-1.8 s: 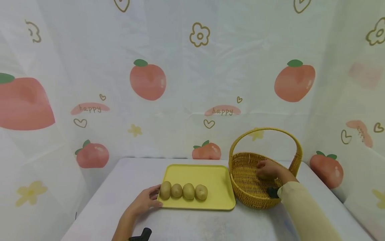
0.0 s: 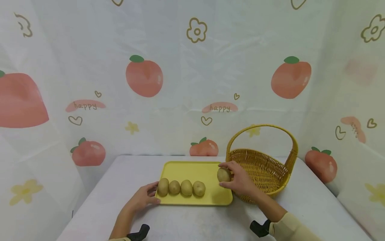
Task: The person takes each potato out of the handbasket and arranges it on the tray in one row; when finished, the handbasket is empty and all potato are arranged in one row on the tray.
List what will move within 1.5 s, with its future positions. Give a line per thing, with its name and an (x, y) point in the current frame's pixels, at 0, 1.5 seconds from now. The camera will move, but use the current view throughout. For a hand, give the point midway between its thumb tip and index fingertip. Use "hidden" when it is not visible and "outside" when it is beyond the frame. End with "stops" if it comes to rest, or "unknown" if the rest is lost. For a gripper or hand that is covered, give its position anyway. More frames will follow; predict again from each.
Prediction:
yellow-brown potato: (224, 175) (211, 188)
right hand: (217, 177) (209, 191)

